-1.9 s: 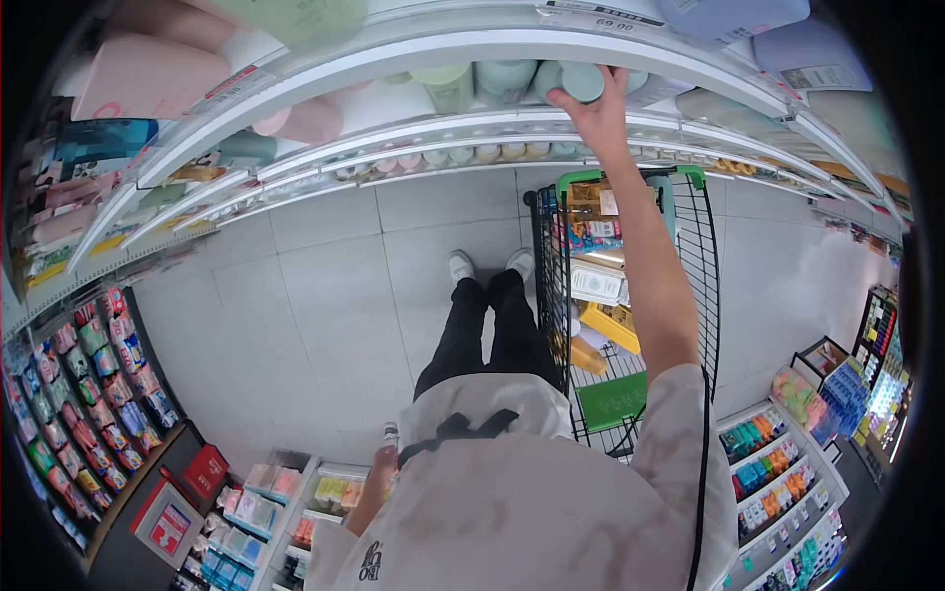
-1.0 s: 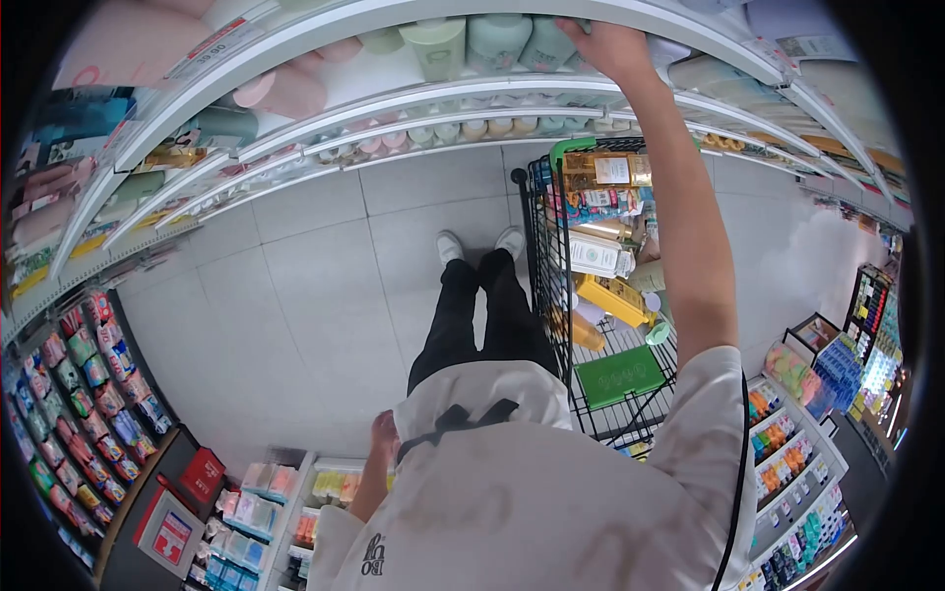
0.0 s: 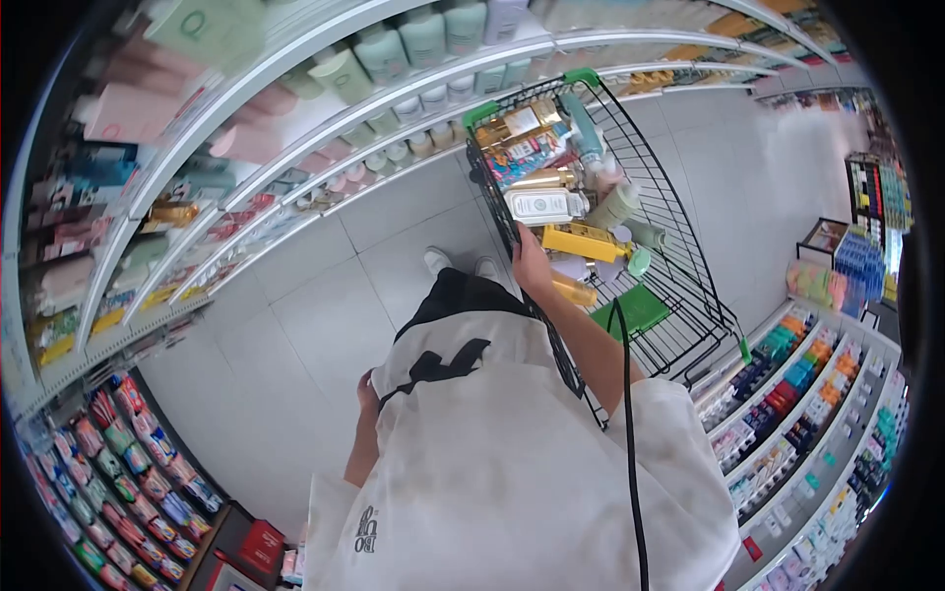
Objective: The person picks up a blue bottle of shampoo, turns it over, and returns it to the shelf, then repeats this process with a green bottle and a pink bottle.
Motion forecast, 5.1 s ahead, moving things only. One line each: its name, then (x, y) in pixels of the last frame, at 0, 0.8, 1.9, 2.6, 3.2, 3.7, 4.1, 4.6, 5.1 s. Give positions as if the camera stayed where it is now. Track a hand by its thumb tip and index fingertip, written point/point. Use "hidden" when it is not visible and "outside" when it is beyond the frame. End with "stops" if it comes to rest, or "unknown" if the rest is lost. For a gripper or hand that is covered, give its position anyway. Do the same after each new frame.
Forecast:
pale green pump bottle: (616, 205) (616, 205) (616, 205) (616, 205) (522, 246) (534, 266) (439, 293) (351, 336) (340, 343)
black and green shopping cart: (591, 229) (583, 234) (475, 291) (442, 302) stops
left hand: (373, 373)/(373, 368) (355, 384)/(361, 379) (279, 365)/(281, 355) (278, 373)/(283, 367) (295, 417)/(301, 410) (286, 375)/(289, 369) (265, 298)/(307, 274) (244, 404)/(322, 367) (266, 427)/(305, 365)
right hand: (520, 244)/(523, 222) (519, 262)/(527, 247) (423, 314)/(427, 301) (459, 291)/(464, 288) (515, 227)/(534, 219) (514, 290)/(512, 275) (325, 393)/(303, 386) (234, 312)/(225, 298) (238, 297)/(223, 276)

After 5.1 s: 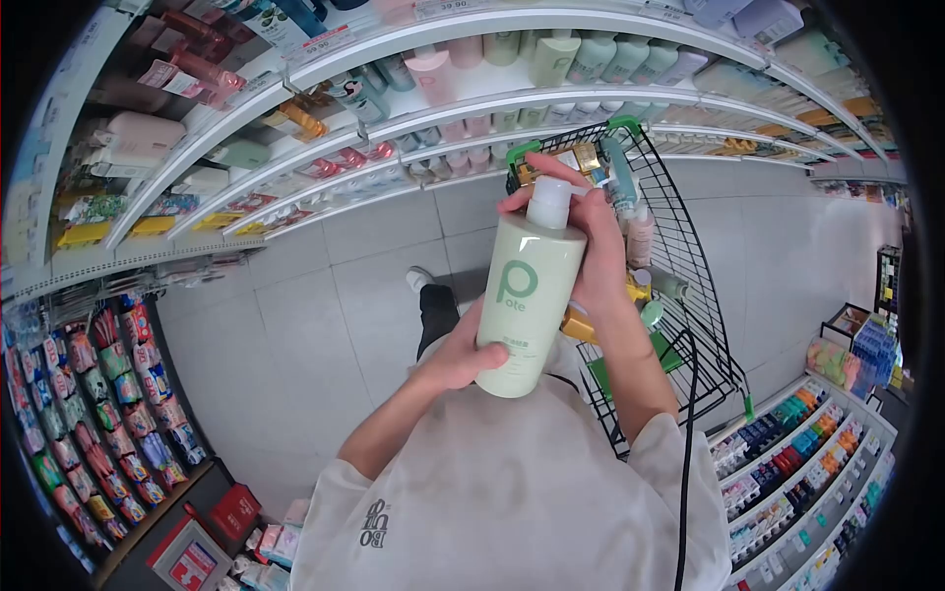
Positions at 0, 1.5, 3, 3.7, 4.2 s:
pale green pump bottle: (529, 295) (705, 433) (587, 293) (542, 298) (318, 344)
left hand: (505, 356)/(528, 300) (522, 404)/(534, 327) (527, 330)/(506, 278) (496, 309)/(503, 279) (384, 317)/(423, 264)
right hand: (590, 185)/(534, 162) (672, 252)/(576, 256) (566, 222)/(554, 189) (545, 210)/(535, 185) (422, 244)/(462, 152)

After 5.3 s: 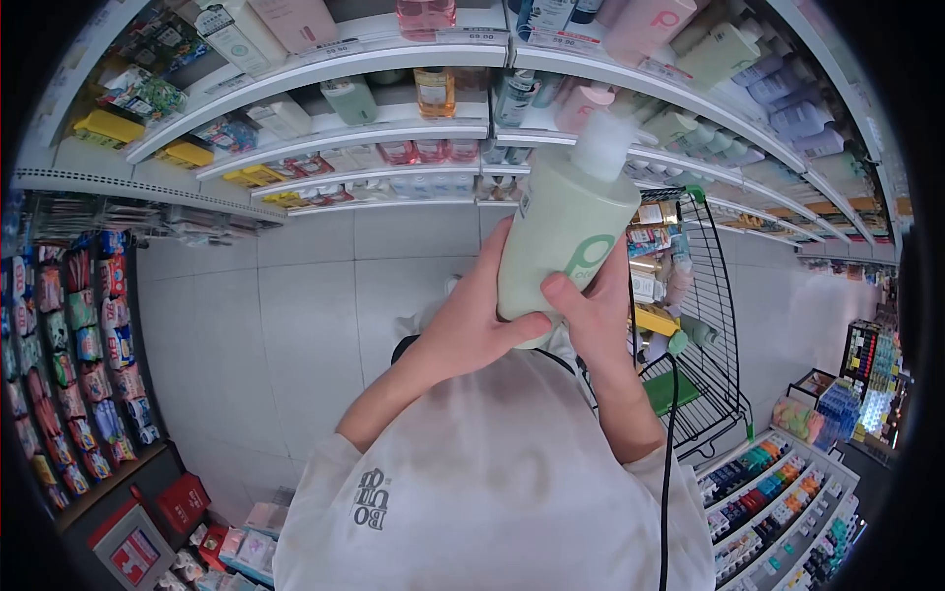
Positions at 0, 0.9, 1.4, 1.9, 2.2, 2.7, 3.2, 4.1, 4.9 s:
pale green pump bottle: (564, 236) (561, 234) (576, 231) (563, 255) (563, 240) (581, 253) (595, 268) (584, 244) (605, 274)
left hand: (550, 323)/(519, 218) (482, 313)/(523, 259) (528, 315)/(503, 232) (470, 299)/(552, 299) (532, 334)/(528, 258) (536, 313)/(519, 254) (518, 312)/(562, 296) (564, 301)/(549, 256) (558, 328)/(559, 279)
right hand: (547, 279)/(580, 201) (602, 278)/(568, 191) (618, 237)/(591, 191) (648, 236)/(540, 188) (641, 228)/(571, 188) (650, 228)/(592, 197) (695, 243)/(603, 174) (650, 210)/(607, 189) (679, 204)/(645, 180)

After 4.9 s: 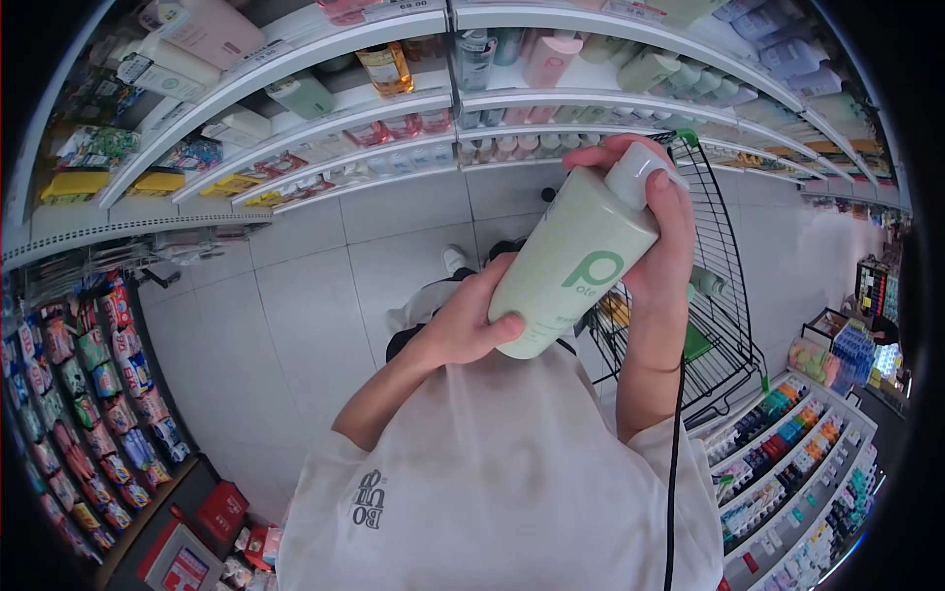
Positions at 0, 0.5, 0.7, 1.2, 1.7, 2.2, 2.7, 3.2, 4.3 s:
pale green pump bottle: (576, 259) (572, 262) (573, 261) (588, 271) (607, 290) (611, 313) (670, 282) (700, 234) (683, 174)
left hand: (527, 324)/(533, 259) (532, 325)/(532, 264) (531, 325)/(533, 264) (541, 329)/(543, 270) (544, 355)/(548, 272) (549, 363)/(558, 274) (619, 337)/(606, 256) (688, 288)/(653, 232) (669, 187)/(645, 180)
right hand: (657, 171)/(613, 142) (659, 177)/(613, 147) (688, 175)/(617, 141) (715, 201)/(637, 153) (747, 287)/(668, 207) (737, 324)/(680, 256) (769, 279)/(736, 228) (758, 181)/(724, 158) (725, 117)/(692, 101)

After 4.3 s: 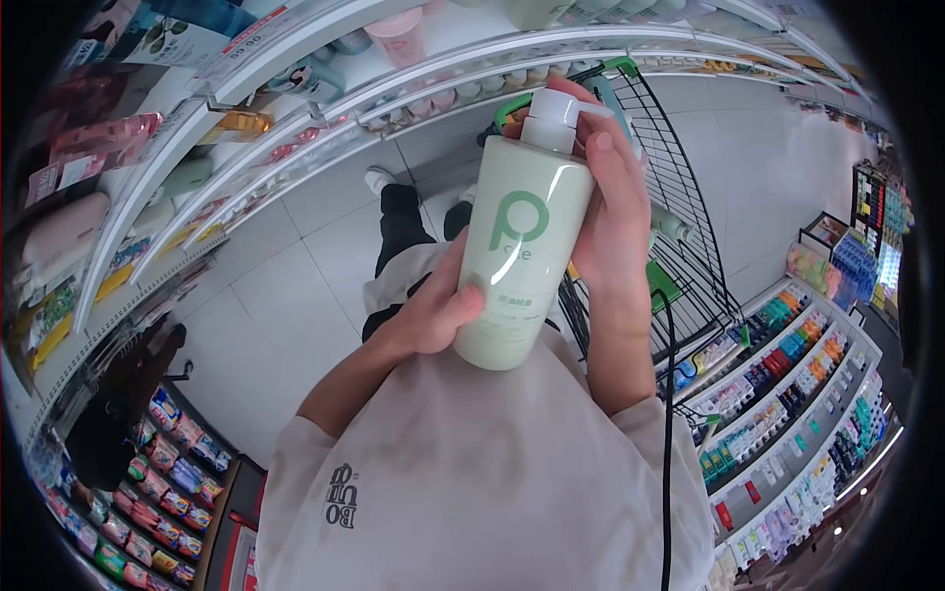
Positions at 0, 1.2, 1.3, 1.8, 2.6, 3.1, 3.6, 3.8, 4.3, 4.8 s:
pale green pump bottle: (521, 244) (508, 215) (500, 189) (489, 58) (481, 15) (483, 13) hidden hidden hidden hidden
left hand: (480, 292)/(496, 221) (479, 270)/(456, 185) (480, 233)/(453, 156) (447, 163)/(435, 123) (347, 305)/(354, 309) (345, 295)/(350, 295) (344, 291)/(350, 290) (346, 269)/(352, 270) (367, 259)/(374, 256) (370, 272)/(372, 263)
right hand: (602, 127)/(553, 88) (544, 223)/(554, 188) (534, 207)/(542, 172) (519, 96)/(519, 78) outside outside (635, 185)/(631, 184) (601, 254)/(598, 258) (588, 272)/(583, 271) (594, 259)/(587, 259)

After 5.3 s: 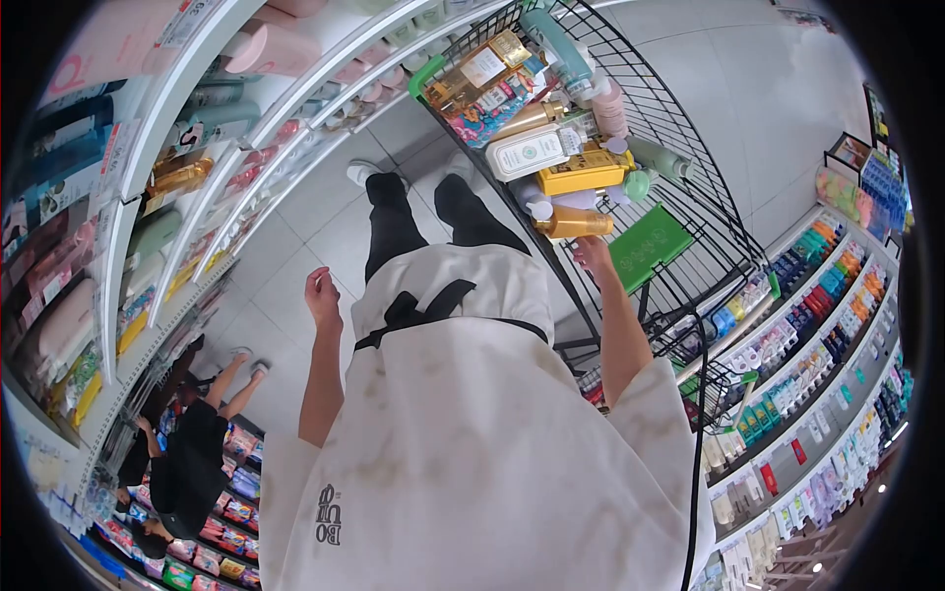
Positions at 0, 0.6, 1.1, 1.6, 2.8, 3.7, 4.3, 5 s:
pink pump bottle: (610, 111) (610, 111) (607, 121) (616, 129) (385, 267) (386, 312) (388, 317) (349, 360)
left hand: (327, 273)/(328, 268) (326, 294)/(331, 289) (335, 319)/(339, 314) (323, 285)/(329, 282) (348, 387)/(385, 222) (339, 405)/(371, 273) (346, 409)/(378, 275) unknown
right hand: (578, 238)/(576, 240) (604, 87)/(600, 67) (600, 113)/(601, 101) (654, 147)/(652, 124) (221, 319)/(207, 226) (244, 373)/(207, 269) (257, 390)/(215, 281) (261, 389)/(220, 287)

